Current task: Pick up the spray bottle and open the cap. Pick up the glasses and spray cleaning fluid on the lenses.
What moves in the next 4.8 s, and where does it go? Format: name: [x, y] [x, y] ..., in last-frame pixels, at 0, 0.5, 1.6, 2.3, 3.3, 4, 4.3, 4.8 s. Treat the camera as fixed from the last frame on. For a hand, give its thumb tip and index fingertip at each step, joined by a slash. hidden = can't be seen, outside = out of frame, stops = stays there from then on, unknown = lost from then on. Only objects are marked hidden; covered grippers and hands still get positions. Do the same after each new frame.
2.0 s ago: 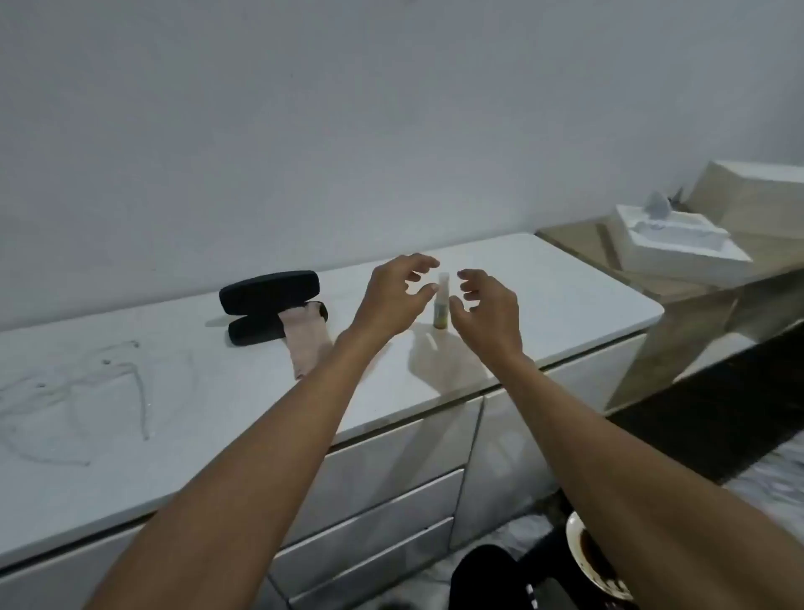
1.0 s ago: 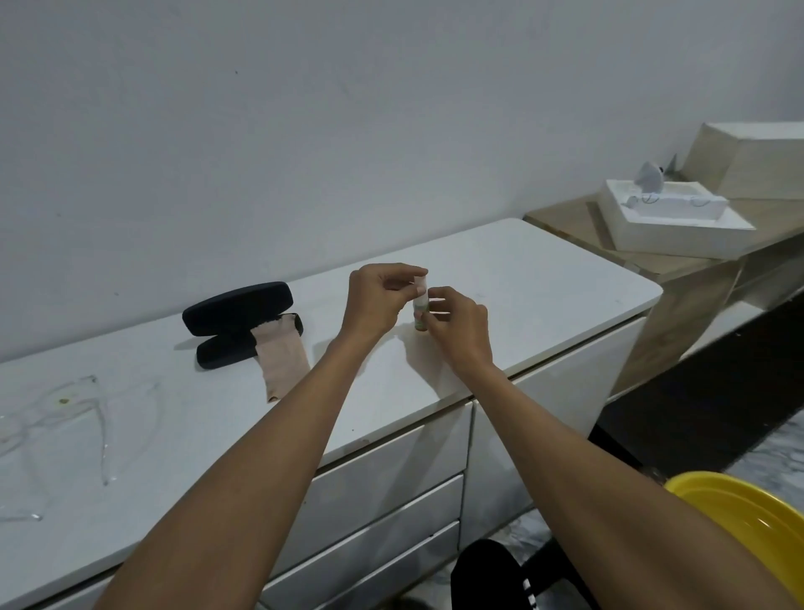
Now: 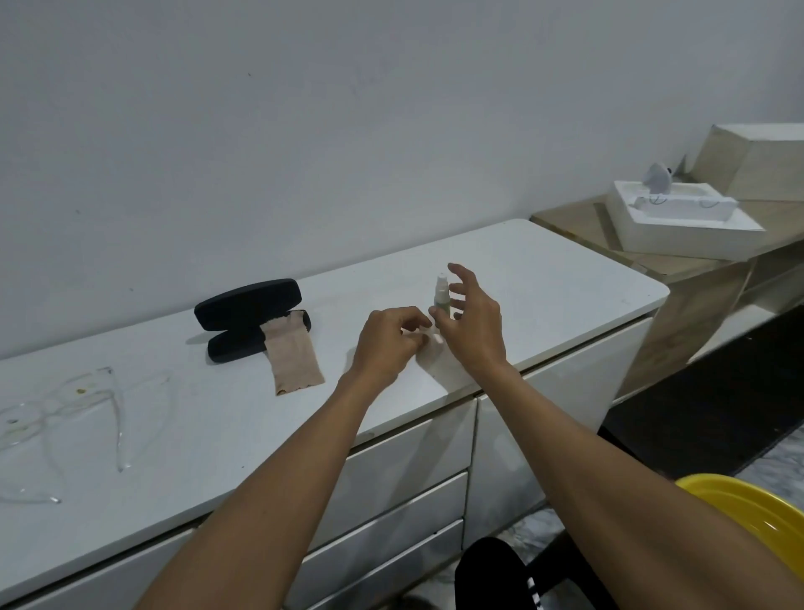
small spray bottle with green label: [442, 299] [440, 300] [167, 343] [163, 352] [175, 345] [143, 348] [135, 342] [142, 339]
clear-framed glasses: [48, 405] [48, 405] [48, 405] [48, 404] [71, 362] [77, 351] [77, 343] [66, 332]
left hand: [419, 339]/[429, 330] [415, 339]/[419, 321] outside outside outside outside outside outside
right hand: [434, 309]/[449, 268] [436, 310]/[437, 269] [175, 359]/[156, 299] [171, 366]/[154, 311] [179, 355]/[162, 310] [143, 352]/[122, 312] [135, 347]/[113, 306] [139, 342]/[122, 304]

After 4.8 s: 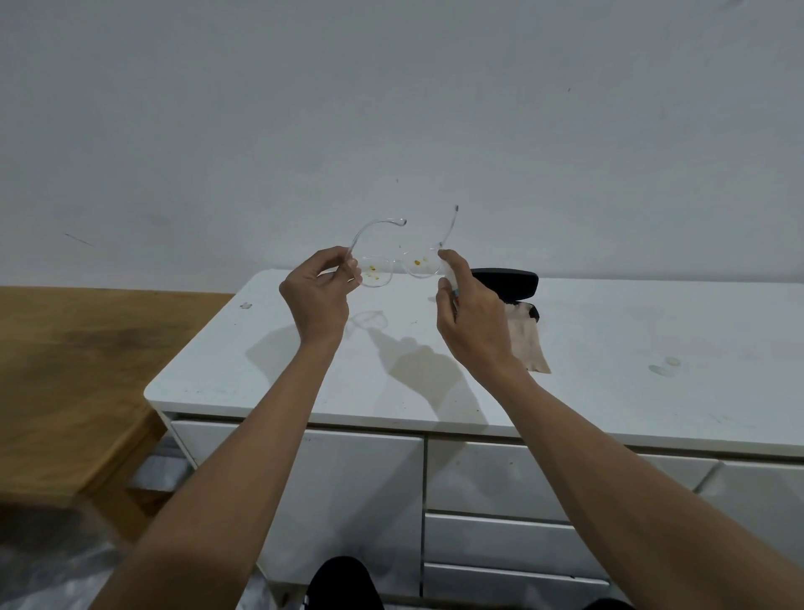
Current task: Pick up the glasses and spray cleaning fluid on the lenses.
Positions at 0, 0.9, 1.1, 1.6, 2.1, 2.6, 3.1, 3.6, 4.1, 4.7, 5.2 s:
small spray bottle with green label: [452, 282] [452, 278] [452, 277] [404, 272] [407, 275] [470, 267] [447, 282] [447, 276] [415, 283] [398, 280] [429, 286]
clear-framed glasses: [397, 262] [408, 264] [408, 265] [402, 266] [403, 266] [389, 249] [401, 245] [402, 243] [402, 238] stops
left hand: [353, 265]/[351, 260] [361, 265]/[359, 259] [360, 265]/[357, 259] [357, 266]/[355, 262] [358, 269]/[355, 263] [340, 254]/[337, 248] [352, 249]/[347, 241] [353, 245]/[348, 239] stops
right hand: [447, 284]/[444, 252] [451, 276]/[449, 254] [451, 275]/[450, 249] [401, 275]/[397, 240] [403, 276]/[402, 248] [469, 263]/[466, 247] [448, 260]/[436, 248] [447, 254]/[439, 248] [413, 262]/[405, 262] [398, 259]/[391, 269] [436, 272]/[426, 258]

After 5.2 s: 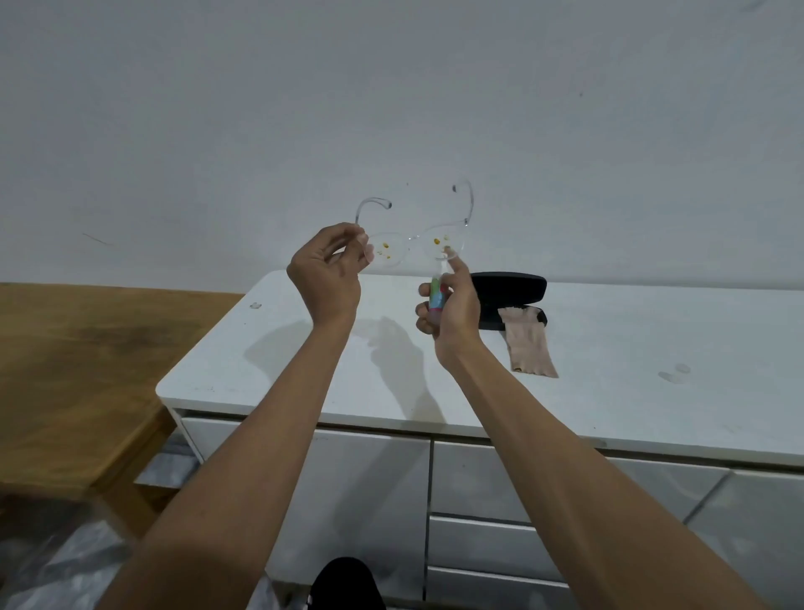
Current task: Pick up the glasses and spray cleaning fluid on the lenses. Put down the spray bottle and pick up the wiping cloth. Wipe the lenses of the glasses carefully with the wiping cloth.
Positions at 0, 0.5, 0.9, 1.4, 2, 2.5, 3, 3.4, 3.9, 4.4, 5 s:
small spray bottle with green label: [437, 289] [613, 284] [762, 350] [752, 369] stops
clear-framed glasses: [412, 239] [431, 253] [475, 260] [485, 261] [457, 262] [438, 265] [444, 264] [444, 260] [451, 256] [456, 246] [457, 246]
beige wiping cloth: [528, 342] [528, 342] [528, 342] [528, 342] [528, 342] [525, 337] [525, 332] [507, 311] [496, 280] [479, 263] [465, 258]
left hand: [361, 241]/[358, 238] [385, 251]/[382, 247] [429, 258]/[426, 253] [438, 256]/[434, 253] [408, 259]/[406, 254] [392, 262]/[390, 258] [398, 261]/[395, 256] [396, 257]/[395, 253] [402, 254]/[401, 249] [405, 247]/[405, 244] [406, 246]/[407, 243]
right hand: [445, 275]/[435, 261] [602, 281]/[619, 267] [739, 350]/[763, 336] [729, 368]/[766, 359] [565, 324]/[566, 309] [526, 354]/[522, 354] [525, 334]/[523, 335] [525, 277]/[521, 275] [507, 242]/[503, 248] [500, 249]/[487, 240] [477, 254]/[478, 242]

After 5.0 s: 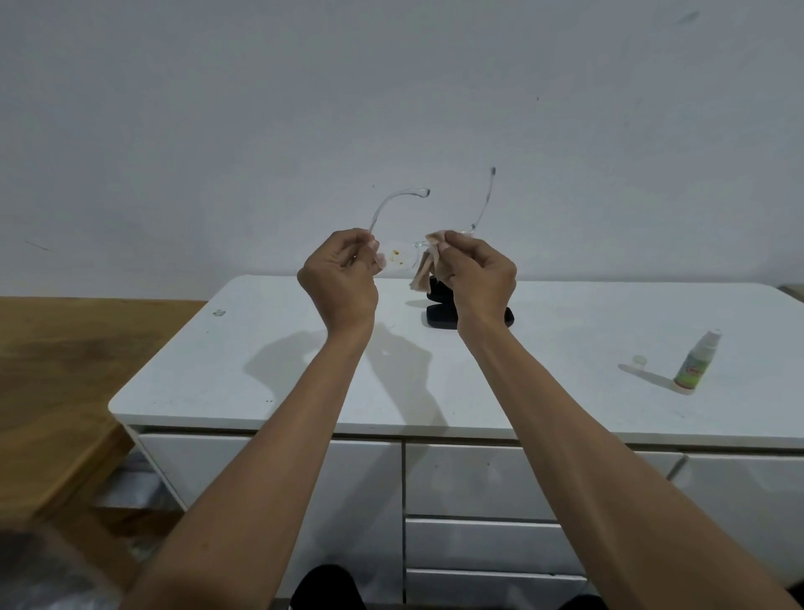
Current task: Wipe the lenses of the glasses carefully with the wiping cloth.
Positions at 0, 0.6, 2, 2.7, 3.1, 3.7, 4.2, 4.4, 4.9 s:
clear-framed glasses: [421, 247] [427, 237] [398, 263] [393, 229] [401, 229] [406, 234] [422, 228] [418, 220] [410, 232]
beige wiping cloth: [430, 259] [444, 242] [422, 295] [450, 246] [391, 253] [376, 255] [391, 256] [390, 247] [384, 266]
left hand: [370, 248]/[371, 245] [370, 240]/[374, 238] [345, 254]/[348, 253] [333, 238]/[338, 234] [343, 236]/[345, 234] [346, 246]/[348, 242] [358, 243]/[361, 243] [364, 240]/[367, 238] [352, 248]/[354, 248]
right hand: [441, 254]/[442, 242] [458, 234]/[459, 217] [423, 278]/[418, 275] [455, 238]/[452, 230] [386, 252]/[383, 241] [366, 253]/[368, 243] [391, 244]/[396, 238] [387, 239]/[390, 231] [387, 257]/[384, 251]

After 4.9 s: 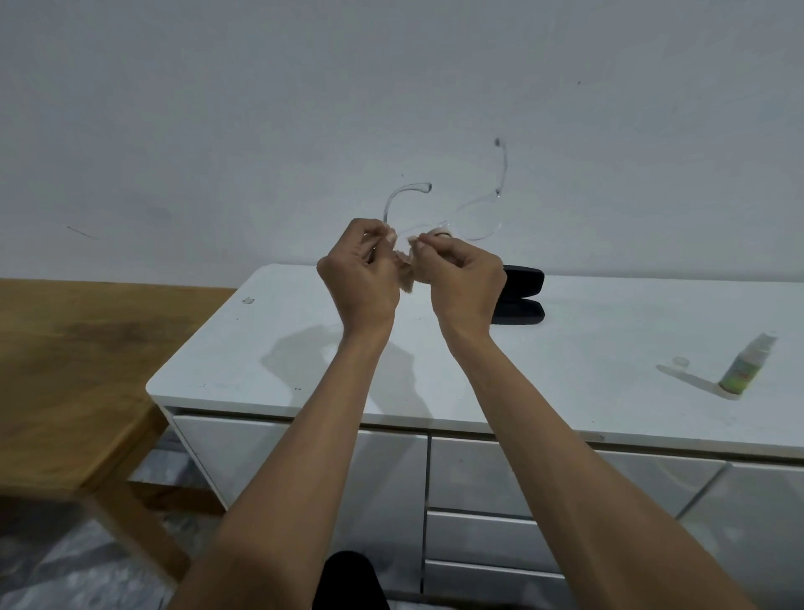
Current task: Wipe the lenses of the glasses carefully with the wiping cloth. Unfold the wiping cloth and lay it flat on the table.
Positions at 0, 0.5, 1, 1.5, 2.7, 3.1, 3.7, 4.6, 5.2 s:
clear-framed glasses: [445, 223] [461, 194] [463, 213] [450, 213] [378, 266] [369, 310] [368, 320] [374, 317] [374, 317]
beige wiping cloth: [417, 257] [429, 218] [433, 240] [424, 242] [460, 284] [461, 297] [461, 300] [536, 265] [547, 267]
left hand: [384, 238]/[386, 237] [397, 213]/[401, 216] [397, 233]/[397, 238] [389, 228]/[393, 234] [329, 267]/[332, 268] [315, 315]/[327, 306] [306, 335]/[323, 331] [537, 266]/[532, 264] [515, 255]/[513, 252]
right hand: [420, 247]/[417, 241] [417, 220]/[416, 209] [434, 236]/[435, 227] [408, 240]/[408, 229] [460, 274]/[460, 270] [465, 290]/[461, 283] [464, 292]/[461, 287] [533, 244]/[525, 245] [565, 240]/[562, 244]

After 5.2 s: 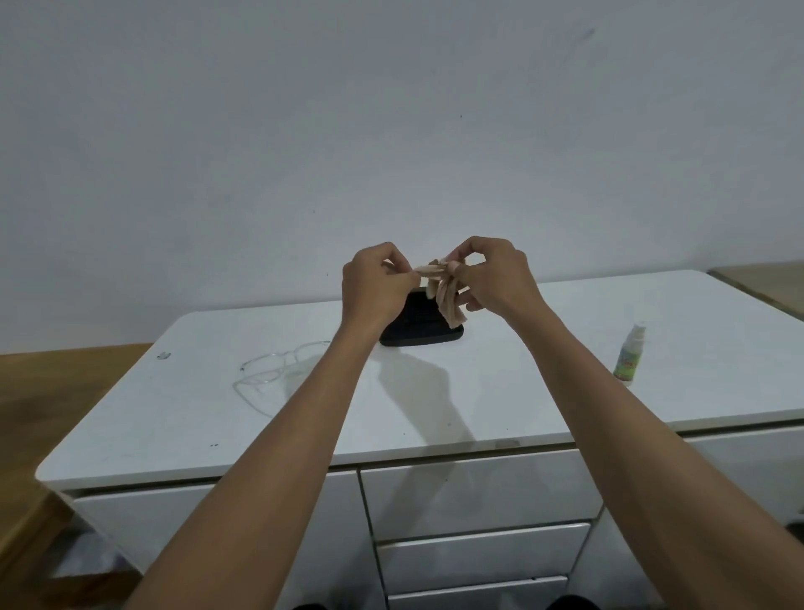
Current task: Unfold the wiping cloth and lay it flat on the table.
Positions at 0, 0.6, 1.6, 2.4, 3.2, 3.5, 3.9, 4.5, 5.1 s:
beige wiping cloth: [443, 289] [437, 282] [430, 306] [423, 297] [428, 301] [427, 311] [433, 370] [441, 396] [439, 396]
left hand: [413, 282]/[410, 280] [420, 254]/[407, 252] [427, 280]/[428, 271] [404, 278]/[401, 261] [386, 279]/[389, 274] [386, 296]/[390, 291] [392, 378]/[396, 374] [415, 385]/[408, 390] [398, 360]/[401, 357]
right hand: [456, 263]/[454, 267] [435, 270]/[443, 266] [460, 251]/[460, 259] [455, 259]/[458, 263] [462, 266]/[461, 264] [470, 292]/[462, 292] [478, 362]/[471, 365] [474, 393]/[477, 398] [452, 367]/[464, 374]

